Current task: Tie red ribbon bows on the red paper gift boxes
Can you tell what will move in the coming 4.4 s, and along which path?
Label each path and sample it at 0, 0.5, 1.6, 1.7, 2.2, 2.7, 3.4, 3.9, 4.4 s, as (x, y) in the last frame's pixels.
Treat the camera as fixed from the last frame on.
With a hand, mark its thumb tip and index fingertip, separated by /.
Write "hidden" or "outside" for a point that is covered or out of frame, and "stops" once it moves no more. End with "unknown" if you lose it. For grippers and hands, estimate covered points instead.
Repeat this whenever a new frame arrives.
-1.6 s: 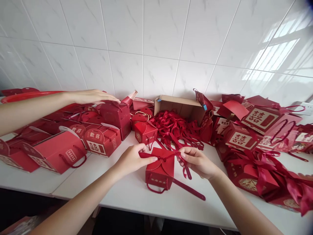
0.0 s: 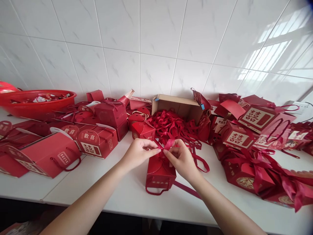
red paper gift box with cord handle: (160, 174) (160, 174) (156, 182) (157, 183) (158, 185) (159, 181) stops
red satin ribbon: (165, 148) (163, 153) (164, 171) (164, 172) (163, 173) (162, 172) (160, 174) (163, 169) (161, 165)
left hand: (162, 150)/(160, 151) (160, 154)/(160, 155) (156, 162)/(161, 164) (156, 163)/(161, 165) (154, 161)/(157, 164) (153, 161)/(154, 163) (156, 160)/(149, 161) (164, 161)/(146, 161) (161, 162)/(146, 166)
right hand: (163, 150)/(170, 151) (165, 154)/(163, 156) (176, 168)/(167, 162) (174, 170)/(168, 163) (169, 164)/(157, 165) (168, 175)/(154, 174) (172, 173)/(155, 178) (169, 160)/(171, 155) (173, 153)/(175, 151)

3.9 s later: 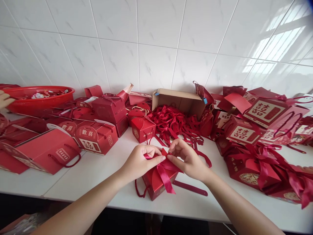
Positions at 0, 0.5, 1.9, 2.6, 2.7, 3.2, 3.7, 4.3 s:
red paper gift box with cord handle: (159, 178) (159, 178) (158, 177) (156, 172) (156, 171) (156, 171) (157, 173) (157, 173)
red satin ribbon: (163, 166) (161, 162) (164, 160) (153, 164) (153, 164) (157, 164) (157, 165) (161, 160)
left hand: (164, 157)/(145, 158) (161, 158)/(145, 163) (163, 161)/(155, 153) (154, 179)/(157, 182) (153, 178)/(152, 183) (157, 181)/(147, 199) (144, 187)/(136, 205) (156, 154)/(151, 160)
right hand: (169, 157)/(171, 152) (173, 149)/(176, 146) (182, 169)/(194, 177) (160, 162)/(158, 163) (160, 161)/(158, 162) (160, 161)/(160, 163) (167, 153)/(163, 150) (170, 149)/(172, 154)

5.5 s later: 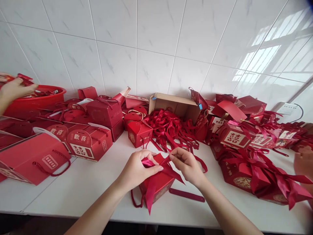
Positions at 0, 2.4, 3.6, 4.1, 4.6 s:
red satin ribbon: (159, 167) (266, 104) stops
red paper gift box with cord handle: (140, 134) (140, 134) (143, 148) (147, 150) (149, 152)
red satin ribbon: hidden hidden hidden (195, 145) (204, 134)
flat dark red handle strip: (187, 195) (187, 195) (184, 177) stops
left hand: (162, 166)/(154, 168) (132, 169)/(129, 163) (140, 151)/(140, 128) (144, 157)/(146, 135) (145, 161)/(146, 135)
right hand: (169, 155)/(171, 161) (268, 125)/(300, 111) (178, 171)/(178, 172) (189, 131)/(190, 133) (202, 114)/(198, 118)

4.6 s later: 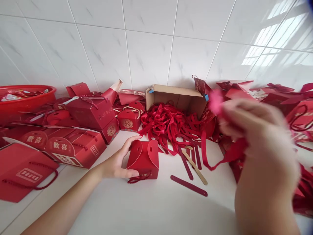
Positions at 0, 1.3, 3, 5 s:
red paper gift box with cord handle: (143, 161) (146, 166) (147, 178) hidden
red satin ribbon: (215, 140) (182, 169) (192, 190) (132, 183)
left hand: (139, 173)/(140, 138) (140, 184)/(145, 144) (137, 190)/(146, 154) unknown
right hand: (211, 111)/(206, 117) (152, 154)/(149, 142) (169, 152)/(175, 138) (149, 177)/(142, 167)

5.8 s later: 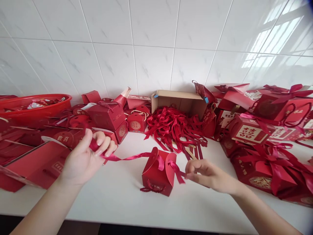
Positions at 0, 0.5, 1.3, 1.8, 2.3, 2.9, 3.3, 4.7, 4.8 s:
red satin ribbon: (147, 155) (145, 156) (165, 161) (173, 162) (175, 161) (175, 158) (164, 163) (173, 139) (174, 139)
left hand: (92, 129)/(96, 146) (82, 129)/(82, 145) (116, 163)/(106, 158) (128, 182)/(118, 197) (136, 166)/(141, 159) (137, 173)/(139, 173) (95, 190)/(92, 186) (161, 87)/(158, 87) (166, 87)/(162, 87)
right hand: (186, 177)/(194, 182) (192, 169)/(198, 175) (224, 157)/(217, 158) (194, 191)/(183, 181) (191, 168)/(185, 158) (204, 158)/(203, 161) (207, 156)/(206, 159) (205, 96)/(199, 105) (205, 94)/(198, 105)

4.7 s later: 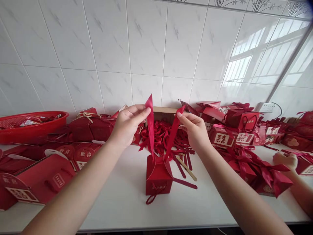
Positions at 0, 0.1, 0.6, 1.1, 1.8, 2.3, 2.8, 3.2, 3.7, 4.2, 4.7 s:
red satin ribbon: (160, 140) (161, 140) (160, 140) (159, 142) (158, 139) (158, 143) (161, 150) (161, 169) (162, 169) (163, 170) (167, 164)
left hand: (152, 110)/(151, 109) (155, 110)/(153, 109) (153, 112)/(151, 111) (148, 109)/(145, 106) (164, 127)/(154, 113) (158, 133)/(159, 129) (129, 145)/(130, 133) (132, 169)/(133, 167) (153, 170)/(147, 166) (153, 168)/(141, 180) (163, 161)/(163, 160)
right hand: (178, 114)/(177, 119) (177, 113)/(176, 119) (176, 112)/(175, 118) (183, 113)/(181, 118) (165, 125)/(165, 133) (168, 139)/(160, 142) (197, 145)/(192, 148) (197, 163)/(195, 162) (169, 163)/(174, 172) (176, 166)/(183, 174) (171, 163)/(169, 161)

